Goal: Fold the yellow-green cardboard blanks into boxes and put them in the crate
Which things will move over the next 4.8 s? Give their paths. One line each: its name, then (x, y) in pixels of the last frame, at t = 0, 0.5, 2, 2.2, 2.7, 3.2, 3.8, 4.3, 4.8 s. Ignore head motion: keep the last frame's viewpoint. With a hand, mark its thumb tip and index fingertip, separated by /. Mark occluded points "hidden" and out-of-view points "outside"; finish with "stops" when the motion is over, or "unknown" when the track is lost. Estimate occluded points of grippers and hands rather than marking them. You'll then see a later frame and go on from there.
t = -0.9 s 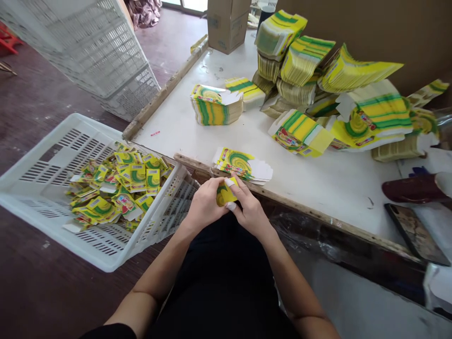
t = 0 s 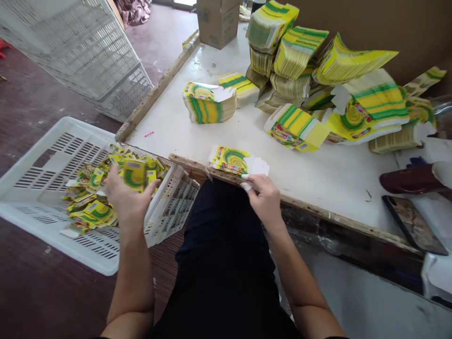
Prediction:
yellow-green cardboard box: (235, 160) (233, 158) (210, 184) (210, 183) (213, 197) (224, 194) (230, 198) (225, 193) (224, 193)
left hand: (165, 178)/(135, 162) (222, 187)/(221, 175) (180, 193)/(216, 169) (186, 175)/(210, 170) (186, 172)/(206, 184) (237, 211)/(228, 180) (236, 206)/(236, 182) (233, 201)/(227, 181) (228, 201)/(226, 183)
right hand: (241, 183)/(238, 178) (246, 171)/(243, 167) (215, 204)/(221, 194) (215, 203)/(223, 191) (219, 202)/(220, 206) (232, 200)/(222, 203) (233, 189)/(222, 178) (230, 201)/(219, 184) (227, 203)/(215, 194)

